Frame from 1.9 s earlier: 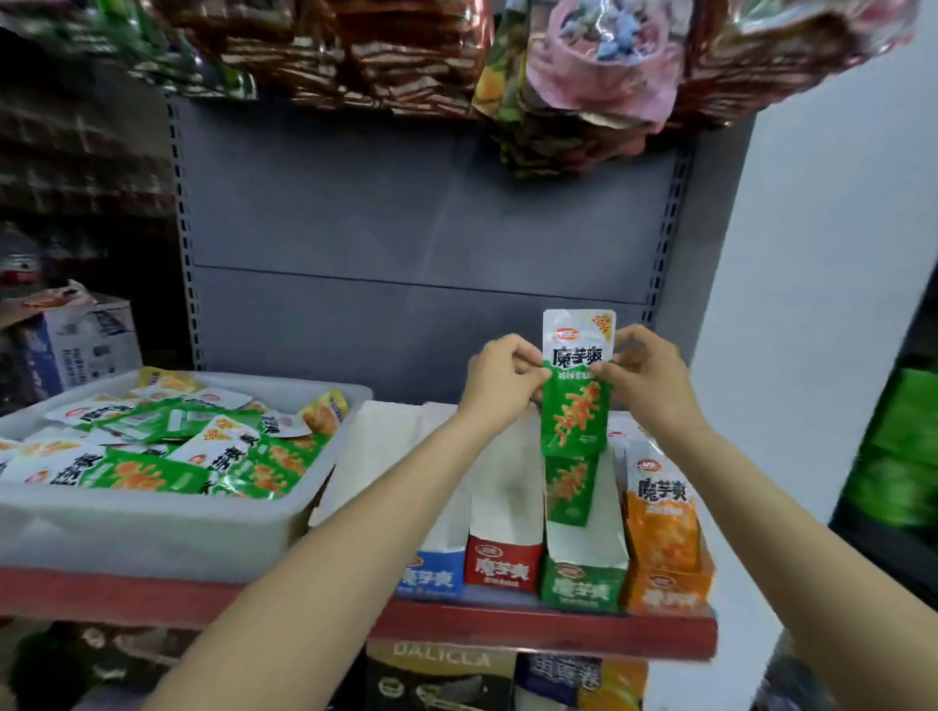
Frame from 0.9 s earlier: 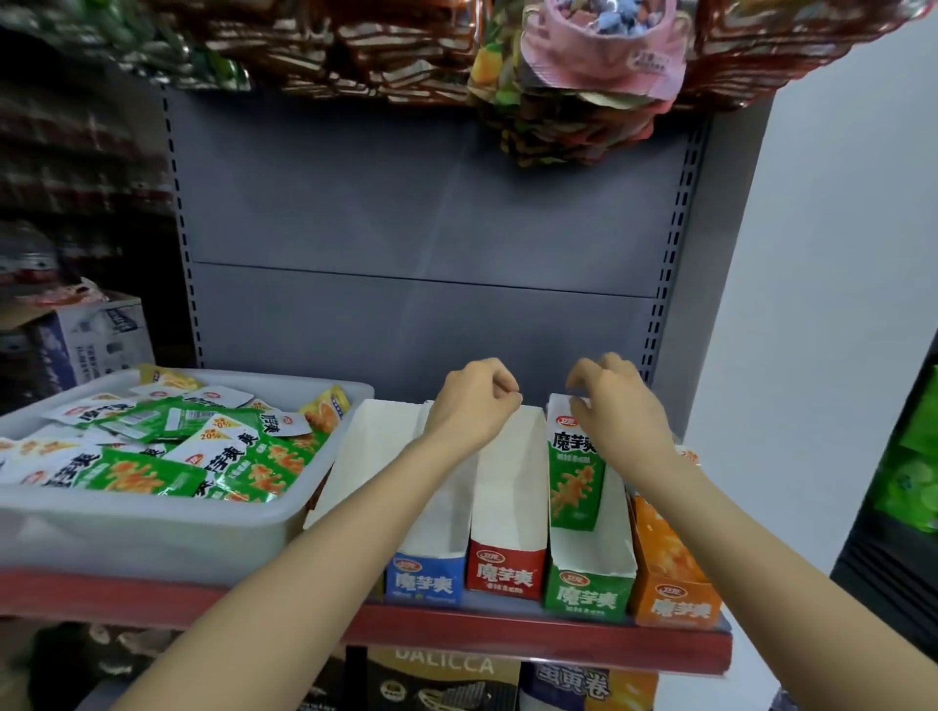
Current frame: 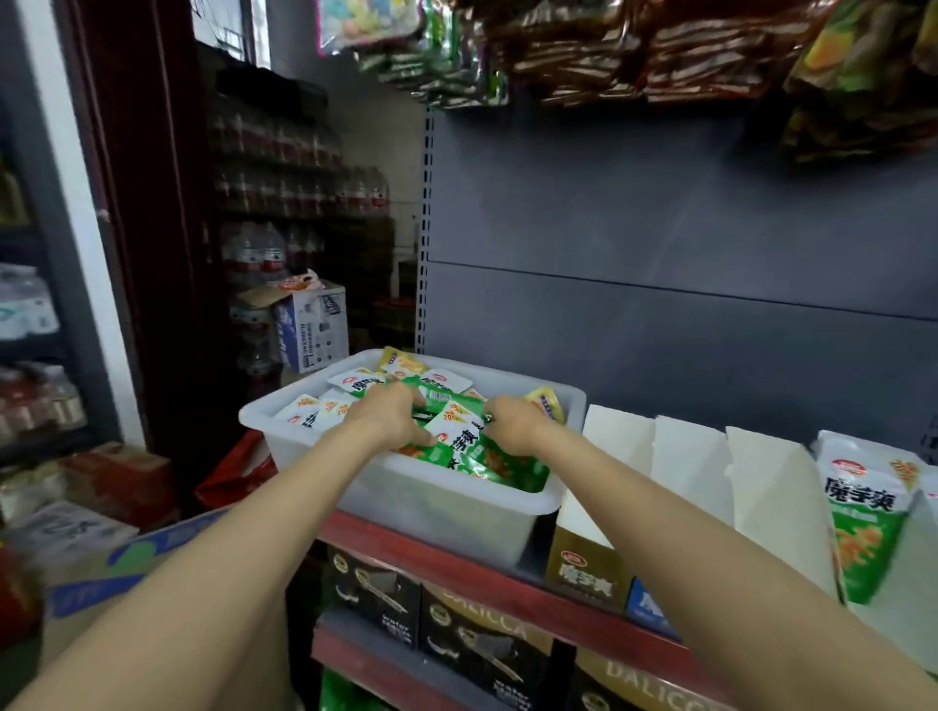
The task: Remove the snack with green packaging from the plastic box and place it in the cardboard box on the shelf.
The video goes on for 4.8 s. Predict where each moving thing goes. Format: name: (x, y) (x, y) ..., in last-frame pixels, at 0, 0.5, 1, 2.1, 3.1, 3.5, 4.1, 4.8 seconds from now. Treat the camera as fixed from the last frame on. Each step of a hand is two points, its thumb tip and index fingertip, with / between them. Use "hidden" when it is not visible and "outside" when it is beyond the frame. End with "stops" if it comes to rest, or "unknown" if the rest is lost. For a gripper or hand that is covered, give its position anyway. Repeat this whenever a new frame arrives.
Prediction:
green konjac snack packet: (475, 440) (510, 377) (739, 400) (883, 530) stops
green konjac snack packet: hidden (470, 449) (470, 449) (470, 449) (474, 448) (476, 424) (678, 408) (919, 462)
left hand: (436, 439)/(422, 397) (459, 396)/(448, 377) (690, 385)/(696, 362) (837, 456)/(844, 429) (443, 441)/(430, 426) (447, 424)/(434, 417) (638, 391)/(638, 344) (854, 424)/(861, 416)
right hand: (491, 422)/(490, 428) (540, 364)/(531, 362) (769, 380)/(772, 361) (924, 447)/(904, 443) (483, 445)/(489, 437) (501, 411)/(494, 409) (695, 393)/(697, 355) outside

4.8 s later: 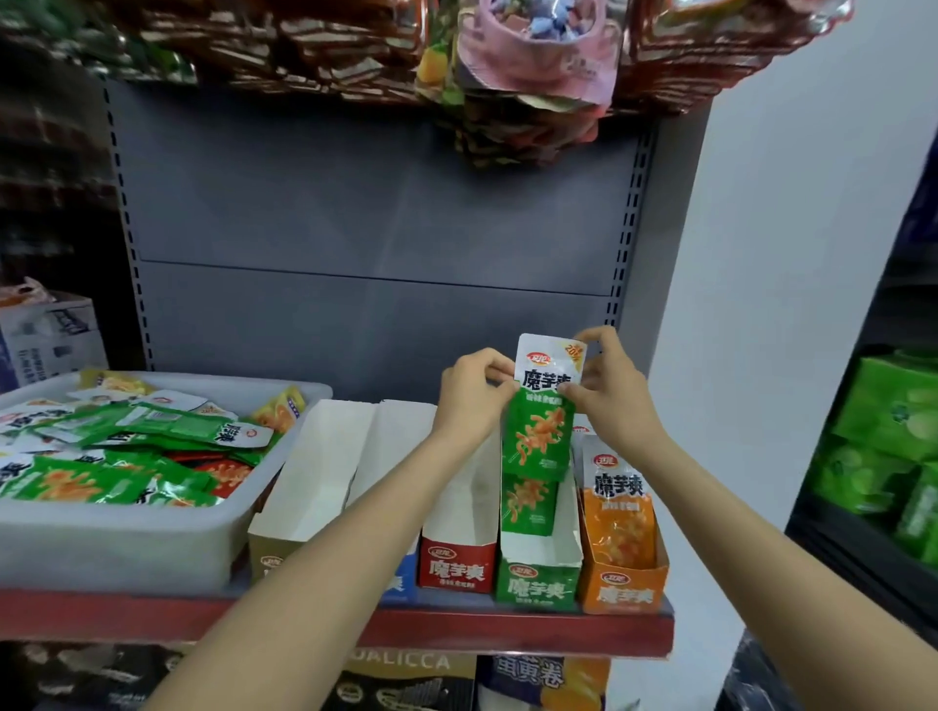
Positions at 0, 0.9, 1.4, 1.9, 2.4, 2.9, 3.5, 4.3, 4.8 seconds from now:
green konjac snack packet: (542, 406) (528, 475) (528, 475) (528, 475) (528, 475) (528, 475) hidden hidden hidden
green konjac snack packet: (173, 485) (173, 485) (173, 485) (183, 448) (285, 382) (528, 382) (536, 433) (524, 477) (524, 477)
left hand: (513, 383)/(516, 375) (415, 401)/(420, 389) (121, 458)/(119, 421) (108, 475)/(106, 443) (215, 378)/(230, 335) (496, 376)/(496, 364) (503, 420)/(528, 350) (352, 404)/(366, 388) (79, 470)/(74, 420)
right hand: (561, 384)/(573, 347) (448, 414)/(440, 410) (180, 465)/(176, 461) (195, 432)/(194, 430) (305, 363)/(312, 367) (544, 376)/(558, 354) (563, 412)/(559, 367) (395, 406)/(387, 394) (124, 478)/(132, 433)

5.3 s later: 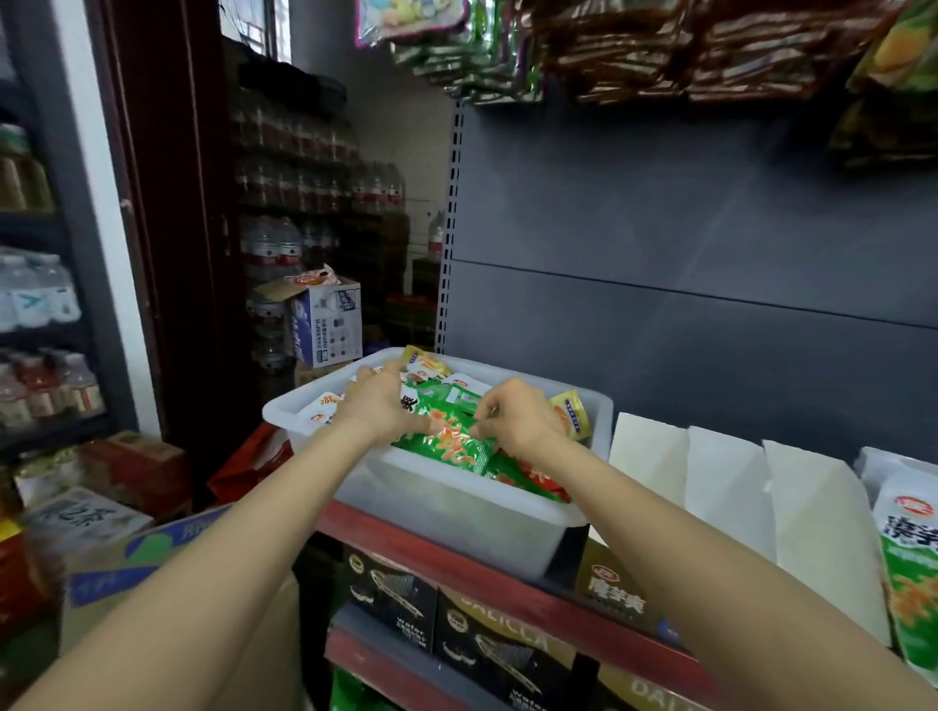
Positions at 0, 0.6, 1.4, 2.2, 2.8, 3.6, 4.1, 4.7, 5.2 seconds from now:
green konjac snack packet: (438, 430) (598, 380) outside outside outside outside outside outside hidden
green konjac snack packet: (489, 414) (489, 414) (489, 414) (489, 414) (501, 415) (543, 384) (806, 413) outside (922, 574)
left hand: (440, 427)/(404, 364) (545, 354)/(531, 332) (933, 474)/(936, 400) (813, 445)/(820, 430) (488, 406)/(488, 379) (513, 374)/(507, 384) (756, 434)/(732, 444) (904, 573)/(851, 442) (897, 573)/(850, 454)
right hand: (469, 430)/(476, 430) (623, 399)/(631, 384) outside (878, 468)/(855, 446) (525, 428)/(530, 394) (576, 366)/(587, 362) (867, 395)/(874, 391) outside outside/(937, 472)

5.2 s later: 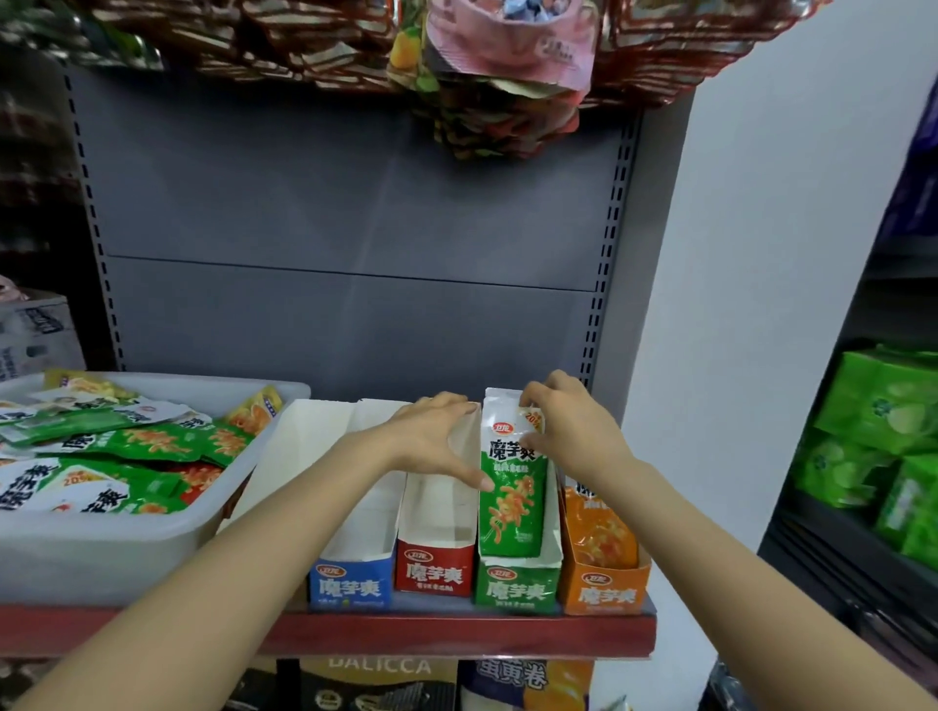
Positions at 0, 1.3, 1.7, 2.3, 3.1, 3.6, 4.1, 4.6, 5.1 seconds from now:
green konjac snack packet: (514, 478) (496, 482) (496, 482) (496, 482) (496, 482) hidden hidden hidden hidden
green konjac snack packet: (91, 421) (91, 421) (85, 432) (238, 367) (526, 424) (513, 485) stops
green konjac snack packet: hidden hidden hidden hidden (165, 455) (165, 455) (165, 455) (165, 455) (156, 431)
left hand: (492, 483)/(479, 396) (88, 467)/(67, 408) (59, 453)/(60, 445) (178, 378)/(194, 374) (498, 467)/(468, 390) (492, 479)/(467, 395) (369, 400)/(375, 393) (97, 449)/(55, 456) (93, 427)/(49, 440)
right hand: (523, 432)/(522, 397) (147, 435)/(158, 402) (149, 455)/(167, 451) (274, 354)/(306, 312) (533, 407)/(525, 351) (516, 456)/(511, 399) (415, 406)/(410, 385) (145, 472)/(156, 409) (132, 469)/(160, 425)

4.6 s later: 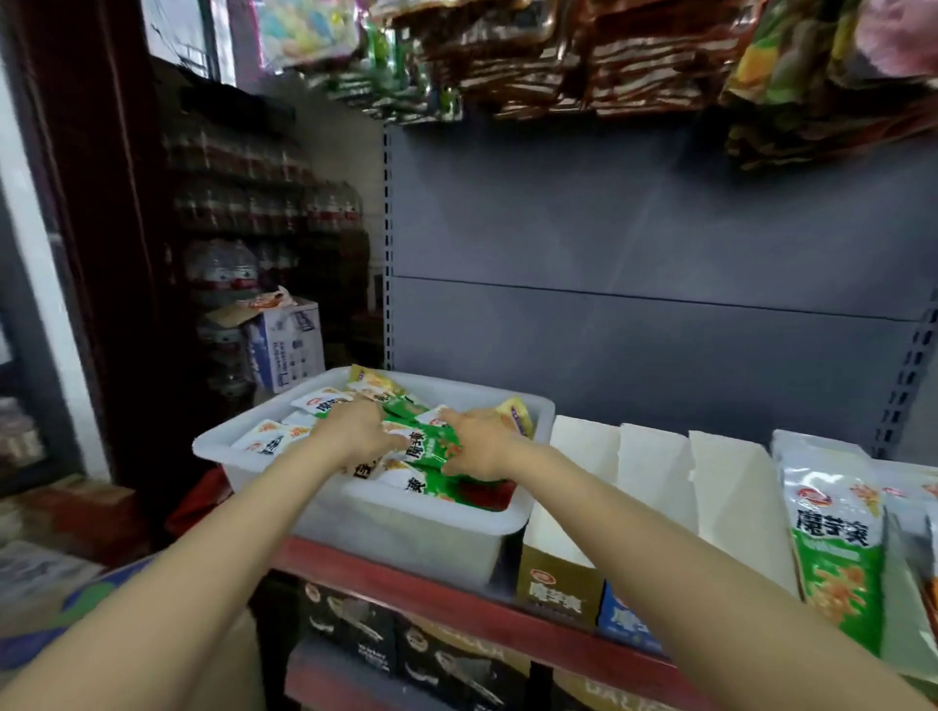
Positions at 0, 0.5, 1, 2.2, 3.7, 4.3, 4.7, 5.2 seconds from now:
green konjac snack packet: (427, 444) (428, 426) (529, 400) (827, 526) (830, 565) stops
green konjac snack packet: hidden hidden hidden (425, 442) (393, 432) (457, 395) (670, 445) (884, 478)
left hand: (407, 439)/(378, 439) (404, 420)/(380, 427) (487, 364)/(479, 349) (794, 515)/(739, 427) (372, 432)/(344, 427) (420, 372)/(411, 374) (631, 387)/(620, 374) (783, 501)/(699, 419)
right hand: (440, 464)/(441, 410) (429, 459)/(443, 423) (537, 383)/(537, 365) (834, 490)/(852, 443) (409, 450)/(409, 409) (461, 381)/(470, 399) (657, 419)/(659, 342) (881, 449)/(894, 389)

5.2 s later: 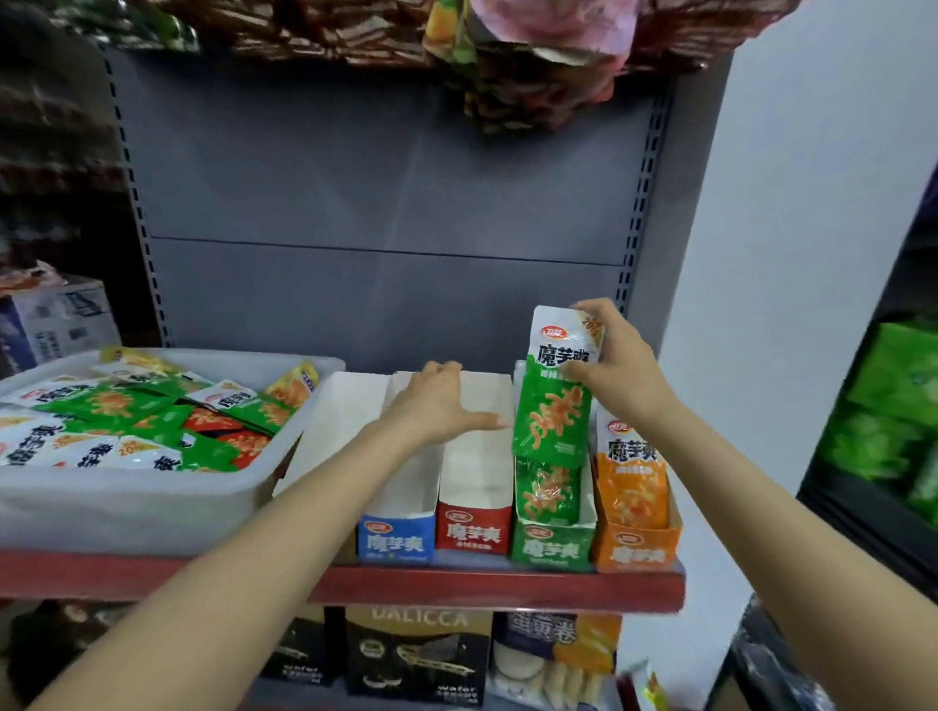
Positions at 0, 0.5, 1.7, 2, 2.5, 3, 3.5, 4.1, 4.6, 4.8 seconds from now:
green konjac snack packet: (557, 386) (549, 457) (548, 469) (548, 469) (548, 469) (548, 469) (548, 469) hidden hidden hidden
green konjac snack packet: (243, 405) (243, 405) (260, 409) (255, 413) (229, 364) (474, 387) (559, 403) (549, 452) stops
left hand: (510, 418)/(459, 360) (500, 433)/(461, 368) (203, 405)/(197, 400) (199, 394)/(196, 387) (184, 345)/(201, 338) (447, 367)/(449, 353) (516, 413)/(513, 382) (514, 422)/(523, 399) (400, 375)/(414, 369) (272, 379)/(280, 376)
right hand: (565, 364)/(570, 316) (552, 419)/(548, 378) (245, 409)/(262, 405) (220, 424)/(248, 414) (194, 344)/(221, 332) (488, 360)/(490, 300) (573, 376)/(571, 326) (553, 443)/(563, 394) (437, 386)/(432, 370) (321, 374)/(317, 362)

